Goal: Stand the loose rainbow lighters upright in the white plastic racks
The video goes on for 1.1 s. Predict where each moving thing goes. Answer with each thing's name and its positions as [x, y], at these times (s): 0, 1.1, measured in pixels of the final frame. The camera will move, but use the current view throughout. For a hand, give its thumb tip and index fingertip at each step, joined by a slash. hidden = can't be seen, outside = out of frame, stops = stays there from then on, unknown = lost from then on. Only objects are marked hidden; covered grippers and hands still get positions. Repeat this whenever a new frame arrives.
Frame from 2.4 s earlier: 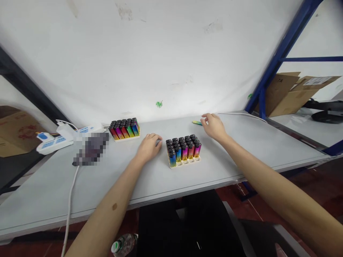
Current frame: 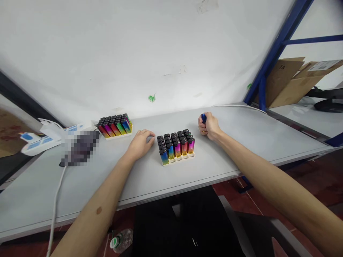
rainbow lighter: [204, 120] [196, 115]
right hand: [202, 113]/[203, 120] [198, 110]/[203, 101]

